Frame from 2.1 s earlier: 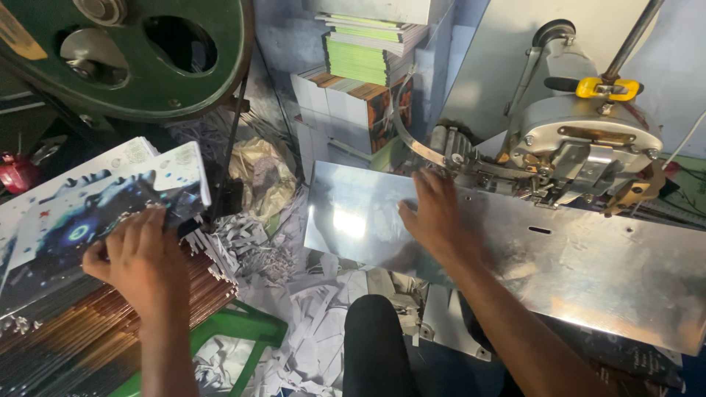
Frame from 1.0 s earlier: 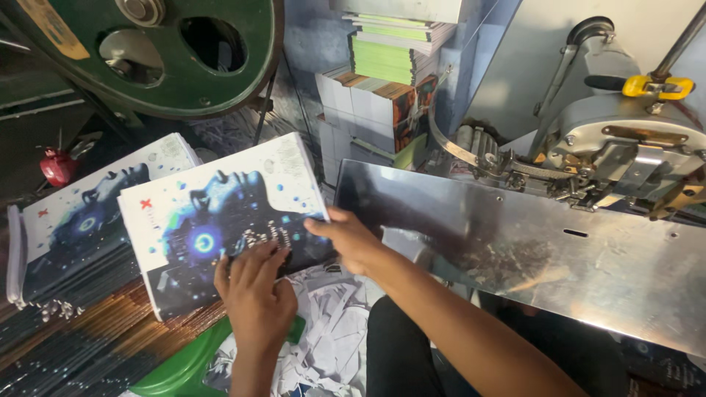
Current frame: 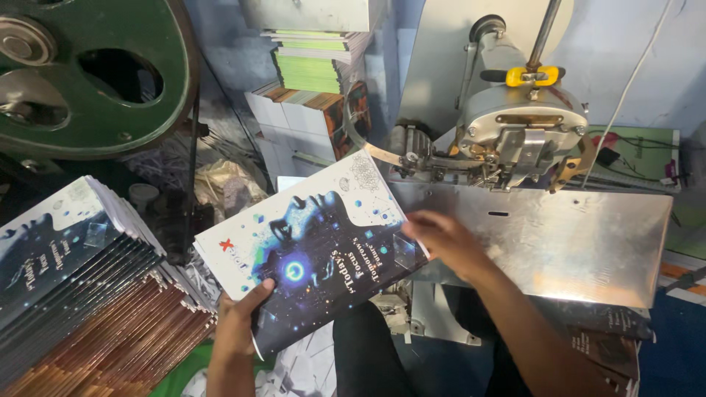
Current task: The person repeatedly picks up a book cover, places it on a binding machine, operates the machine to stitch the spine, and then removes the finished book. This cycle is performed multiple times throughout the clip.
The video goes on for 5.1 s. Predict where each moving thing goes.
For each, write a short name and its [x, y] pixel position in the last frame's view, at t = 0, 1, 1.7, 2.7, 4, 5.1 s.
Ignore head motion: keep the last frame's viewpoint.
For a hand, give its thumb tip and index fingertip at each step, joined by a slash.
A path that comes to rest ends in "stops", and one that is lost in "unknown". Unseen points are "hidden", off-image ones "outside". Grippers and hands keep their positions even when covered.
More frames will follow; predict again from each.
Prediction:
booklet with blue face cover: [312, 251] [320, 273] [353, 261] [385, 250] [377, 252] [308, 252]
left hand: [268, 285]/[263, 265] [272, 306]/[271, 287] [301, 287]/[300, 263] [331, 222]/[325, 199] [297, 271]/[296, 256] [222, 273]/[240, 274]
right hand: [410, 230]/[405, 223] [497, 189]/[501, 194] [462, 228]/[441, 226] [447, 250]/[437, 237] [444, 252]/[435, 242] [395, 288]/[383, 273]

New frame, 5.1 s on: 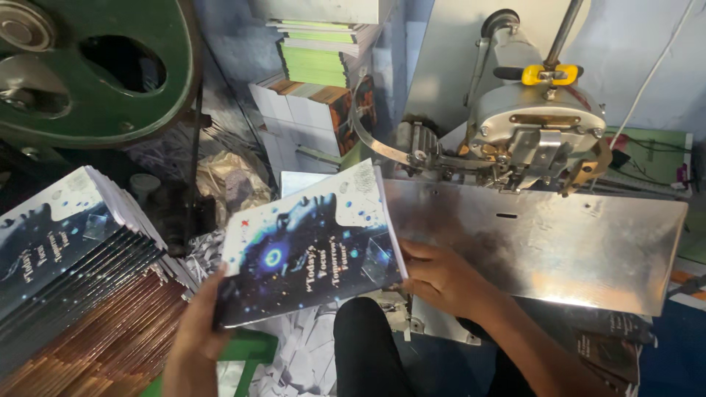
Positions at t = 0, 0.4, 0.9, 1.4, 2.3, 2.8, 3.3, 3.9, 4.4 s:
booklet with blue face cover: [311, 246] [288, 205] [323, 218] [360, 226] [438, 235] [447, 236] [448, 237] [480, 244] [501, 245]
left hand: [223, 265]/[241, 266] [164, 227]/[206, 219] [259, 182]/[262, 182] [302, 188]/[299, 192] [376, 197]/[370, 192] [386, 197]/[381, 193] [388, 202]/[383, 205] [418, 210]/[414, 194] [433, 212]/[436, 197]
right hand: [400, 286]/[388, 270] [365, 233]/[356, 222] [388, 198]/[382, 198] [424, 203]/[434, 216] [509, 208]/[518, 221] [524, 222]/[532, 183] [524, 226]/[531, 187] [514, 224]/[533, 189] [535, 226]/[550, 188]

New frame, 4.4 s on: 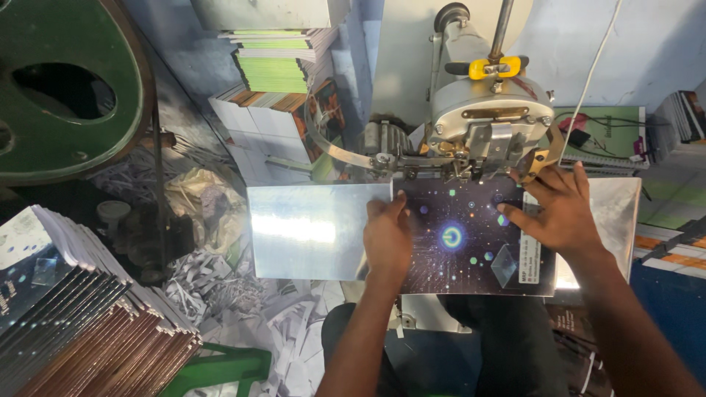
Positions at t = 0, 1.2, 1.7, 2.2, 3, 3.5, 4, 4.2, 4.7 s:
booklet with blue face cover: [473, 236] [527, 236] [542, 239] [541, 243] outside outside [582, 312] stops
left hand: [403, 211]/[404, 196] [446, 217]/[453, 196] [454, 221]/[460, 198] [454, 223]/[454, 197] [457, 238]/[456, 225] stops
right hand: [503, 215]/[514, 175] [492, 209]/[515, 172] [503, 212]/[523, 178] [538, 225]/[523, 182] outside outside [638, 328]/[630, 295] [668, 284]/[670, 252] [596, 210]/[609, 185]

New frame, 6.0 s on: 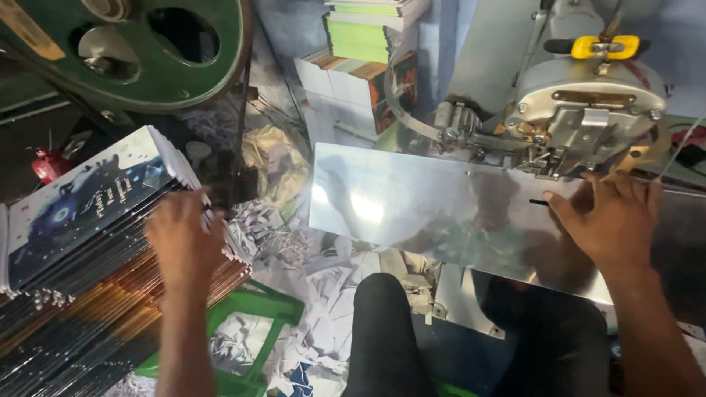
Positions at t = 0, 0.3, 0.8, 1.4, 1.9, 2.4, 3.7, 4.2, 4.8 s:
booklet with blue face cover: [88, 206] [88, 206] [86, 208] [110, 214] [124, 225] [239, 228] [321, 203] [299, 200] [290, 195]
left hand: [220, 218]/[202, 191] [173, 216]/[113, 185] [144, 214]/[139, 202] [169, 220]/[165, 208] [195, 246]/[189, 221] [194, 223]/[166, 190] [255, 242]/[261, 230] [256, 252]/[250, 233] [221, 228]/[231, 210]
right hand: [549, 201]/[590, 182] [540, 207]/[582, 183] [519, 216]/[531, 198] [285, 203]/[285, 188] [214, 208]/[211, 206] [317, 226]/[308, 213] [397, 214]/[389, 199] [391, 205]/[397, 182] [376, 237]/[370, 230]

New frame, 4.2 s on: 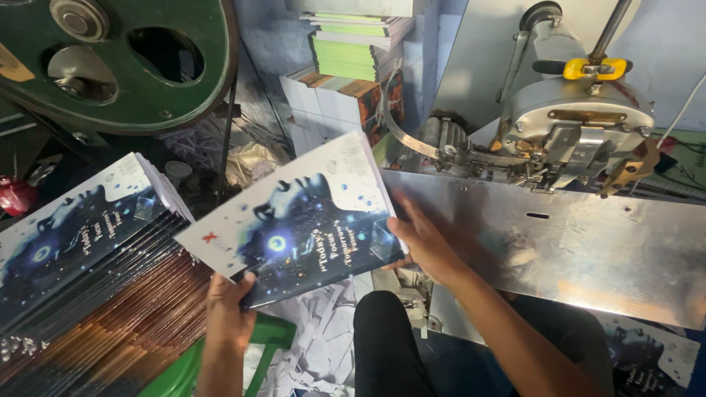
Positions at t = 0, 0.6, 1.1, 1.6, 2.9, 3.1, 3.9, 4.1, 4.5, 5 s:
booklet with blue face cover: [298, 221] [289, 218] [334, 207] [362, 217] [394, 224] [414, 227] [478, 236] [479, 236] [486, 237] [493, 240]
left hand: [252, 276]/[244, 256] [214, 253]/[224, 233] [244, 175]/[252, 178] [304, 173]/[302, 177] [339, 175]/[333, 184] [356, 178]/[348, 190] [414, 186]/[399, 197] [415, 187]/[397, 199] [422, 186]/[410, 195] [427, 193]/[416, 178]
right hand: [391, 221]/[394, 198] [380, 257]/[372, 249] [406, 207]/[398, 199] [424, 203]/[430, 219] [458, 205]/[462, 211] [481, 206]/[484, 213] [558, 223]/[596, 205] [553, 223]/[566, 188] [561, 228]/[573, 190] [567, 231]/[576, 191]

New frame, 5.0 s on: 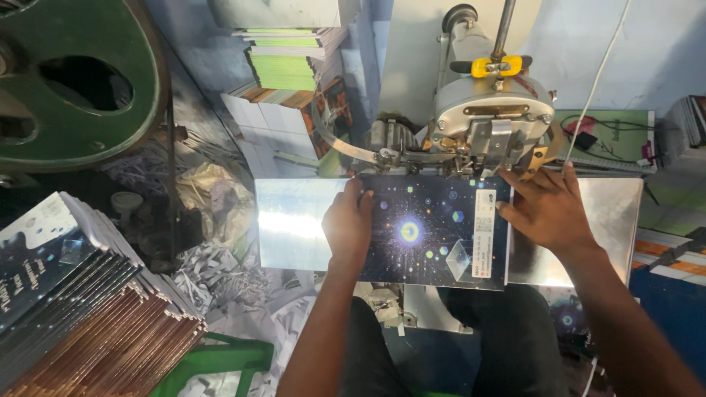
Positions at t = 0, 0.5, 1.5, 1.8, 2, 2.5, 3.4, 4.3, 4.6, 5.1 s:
booklet with blue face cover: [431, 230] [461, 232] [489, 231] [503, 232] [514, 232] [530, 235] [549, 238] [681, 230] outside outside
left hand: [368, 192]/[356, 179] [391, 209]/[392, 186] [417, 208]/[419, 185] [428, 209]/[430, 185] [436, 214]/[439, 187] [451, 215]/[454, 188] [467, 228]/[457, 198] [467, 232]/[451, 233] stops
right hand: [501, 210]/[504, 171] [536, 212]/[541, 174] [494, 194]/[503, 167] [478, 199]/[489, 170] [487, 202]/[500, 169] [505, 204]/[518, 171] [558, 222]/[542, 178] outside outside outside

